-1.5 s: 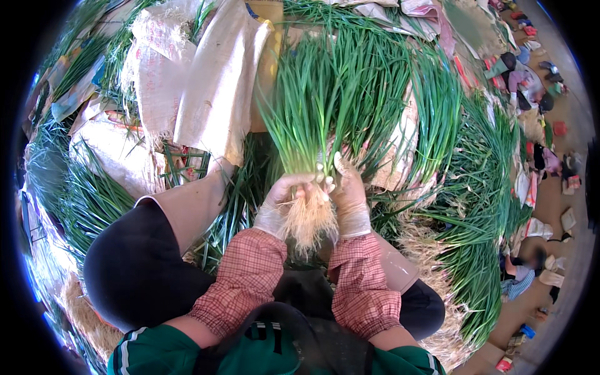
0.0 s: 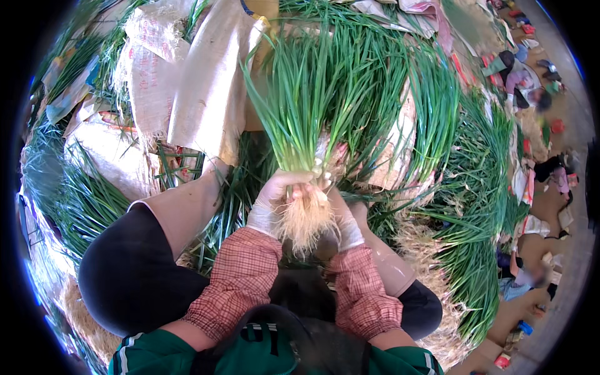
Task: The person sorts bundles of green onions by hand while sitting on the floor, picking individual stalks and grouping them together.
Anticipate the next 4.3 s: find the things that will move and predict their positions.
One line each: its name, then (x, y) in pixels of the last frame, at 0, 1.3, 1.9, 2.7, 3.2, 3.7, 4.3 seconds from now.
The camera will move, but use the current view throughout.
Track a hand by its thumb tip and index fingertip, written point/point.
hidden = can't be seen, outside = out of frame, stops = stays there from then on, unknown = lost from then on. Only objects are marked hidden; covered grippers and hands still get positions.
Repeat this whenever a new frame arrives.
large bunch of green onions: (298, 142) (282, 141) (290, 135) (307, 147) (304, 147) (305, 148) (297, 148)
left hand: (308, 176)/(319, 167) (298, 169)/(307, 160) (292, 165)/(305, 161) (315, 178)/(326, 174) (320, 186)/(319, 186) (317, 185)/(321, 185) (300, 178)/(309, 177)
right hand: (325, 187)/(321, 184) (320, 158)/(310, 160) (400, 153)/(394, 151) (334, 165)/(325, 163) (373, 180)/(368, 178) (332, 164)/(333, 164) (327, 219)/(329, 213)

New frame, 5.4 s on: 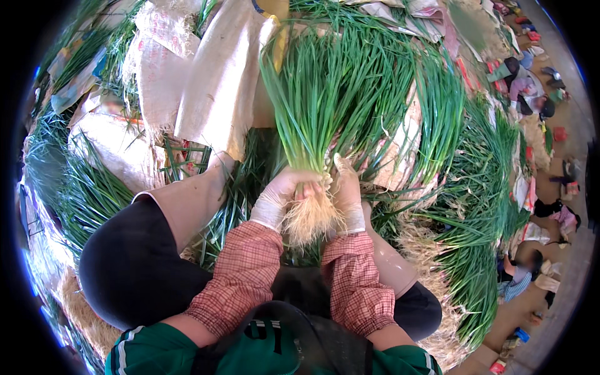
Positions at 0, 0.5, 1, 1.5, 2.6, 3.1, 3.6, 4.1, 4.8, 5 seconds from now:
large bunch of green onions: (306, 145) (293, 142) (268, 133) (258, 129) (268, 181) (259, 184) (289, 176) (311, 181) (294, 168) (310, 165)
left hand: (316, 177)/(321, 178) (305, 173)/(314, 168) (274, 161)/(287, 150) (252, 153)/(269, 138) (279, 202)/(300, 190) (240, 214)/(274, 191) (292, 209)/(313, 193) (311, 208)/(325, 196) (295, 193)/(313, 176) (319, 193)/(332, 178)
right hand: (337, 165)/(330, 162) (341, 159)/(345, 159) (341, 157)/(335, 162) (317, 174)/(310, 179) (325, 176)/(334, 151) (288, 162)/(289, 151) (341, 172)/(334, 162) (475, 247)/(475, 245) (417, 205)/(418, 204) (460, 228)/(462, 224)

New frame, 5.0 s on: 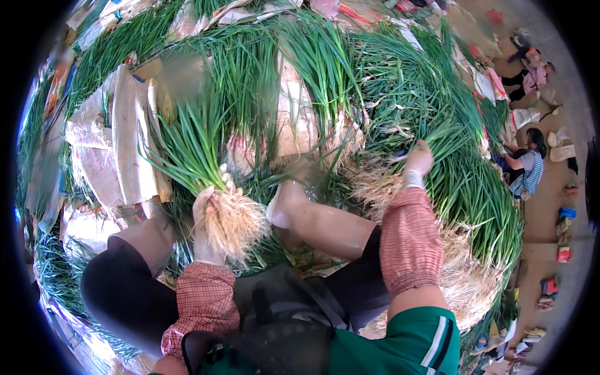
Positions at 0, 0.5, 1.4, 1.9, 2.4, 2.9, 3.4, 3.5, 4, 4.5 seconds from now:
large bunch of green onions: (202, 171) (218, 169) (118, 108) (88, 135) (73, 174) (64, 180) hidden hidden (100, 346) (140, 293)
left hand: (218, 188)/(231, 172) (224, 190)/(231, 185) (77, 178)/(80, 151) (49, 227)/(45, 204) (77, 262)/(56, 247) (57, 283)/(40, 253) unknown
right hand: (422, 152)/(422, 147) (263, 206)/(265, 166) (186, 185)/(200, 138) (202, 188)/(193, 174) (126, 167)/(132, 167) (229, 222)/(231, 219) (233, 248)/(236, 241) (248, 222)/(252, 216) (210, 124)/(202, 105) (119, 302)/(113, 275)

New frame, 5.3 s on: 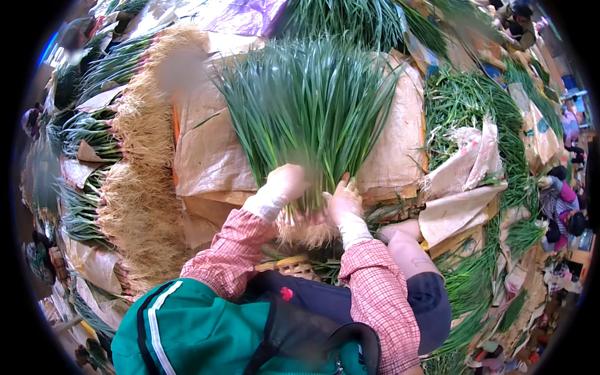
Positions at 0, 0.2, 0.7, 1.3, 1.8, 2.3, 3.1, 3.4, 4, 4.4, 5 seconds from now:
small bunch of green onions: hidden hidden hidden hidden (461, 301) (437, 278) (428, 275) (426, 270) (442, 272) (428, 276) (471, 261)
left hand: (310, 184)/(302, 178) (343, 183)/(347, 159) (331, 173)/(345, 145) (432, 281)/(440, 280) (434, 306)/(433, 307) (432, 289)/(427, 295) (409, 282)/(405, 283) (405, 282)/(405, 279) (433, 290)/(429, 291) (419, 292)/(414, 292) (465, 274)/(465, 274)
right hand: (325, 195)/(350, 175) (333, 199)/(351, 186) (483, 363)/(492, 351) (421, 285)/(422, 283) (445, 323)/(451, 322) (427, 296)/(421, 288) (426, 285)/(419, 288) (417, 277)/(413, 282) (434, 299)/(432, 300) (426, 293)/(423, 287) (433, 304)/(432, 305)

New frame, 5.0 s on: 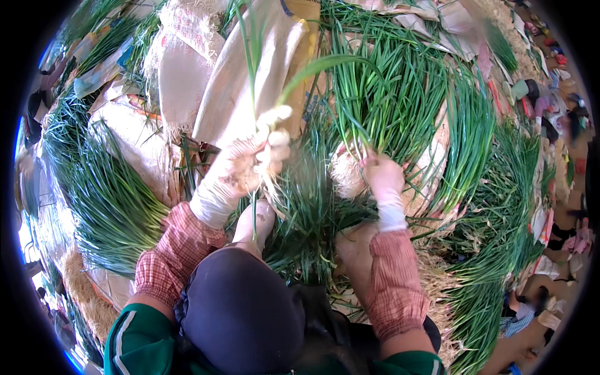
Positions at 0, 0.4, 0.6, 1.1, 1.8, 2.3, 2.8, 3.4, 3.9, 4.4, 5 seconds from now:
small bunch of green onions: (263, 111) (295, 152) (292, 152) (298, 151) (298, 142) (292, 145) (287, 146) (282, 141) (284, 136) (307, 144) (307, 152)
left hand: (276, 134)/(299, 121) (309, 169)/(318, 177) (309, 171)/(315, 179) (314, 176)/(315, 183) (309, 162)/(323, 162) (309, 173)/(314, 172) (301, 180)/(302, 178) (291, 173)/(287, 164) (296, 164)/(292, 156) (322, 180)/(320, 176) (313, 189)/(313, 181)
right hand: (378, 163)/(382, 163) (317, 186)/(312, 196) (326, 155)/(314, 160) (315, 166)/(310, 172) (344, 183)/(342, 186) (339, 151)/(330, 152) (332, 160)/(327, 162) (323, 164)/(319, 165) (315, 174)/(313, 176) (335, 180)/(336, 186) (332, 174)/(334, 174)

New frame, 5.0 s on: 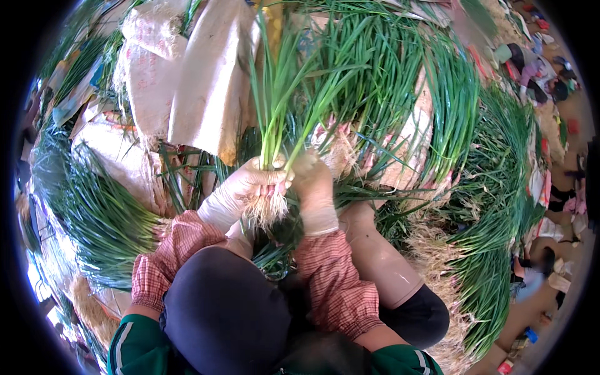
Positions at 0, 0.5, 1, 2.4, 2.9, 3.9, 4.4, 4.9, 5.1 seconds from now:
small bunch of green onions: (273, 139) (255, 132) (264, 129) (265, 132) (270, 139) (266, 138) (249, 125) (236, 118) (263, 117)
left hand: (284, 175)/(284, 167) (265, 171)/(271, 154) (285, 156)/(284, 152) (284, 164)/(280, 165) (287, 170)/(283, 167) (270, 161)/(284, 151) (264, 150)/(277, 143) (255, 149)/(267, 137) (288, 150)/(293, 142)
right hand: (309, 157)/(310, 157) (336, 144)/(340, 141) (305, 190)/(304, 192) (312, 149)/(320, 157) (296, 151)/(286, 151) (465, 221)/(470, 211) (350, 134)/(350, 127) (299, 203)/(299, 203) (349, 128)/(349, 135)

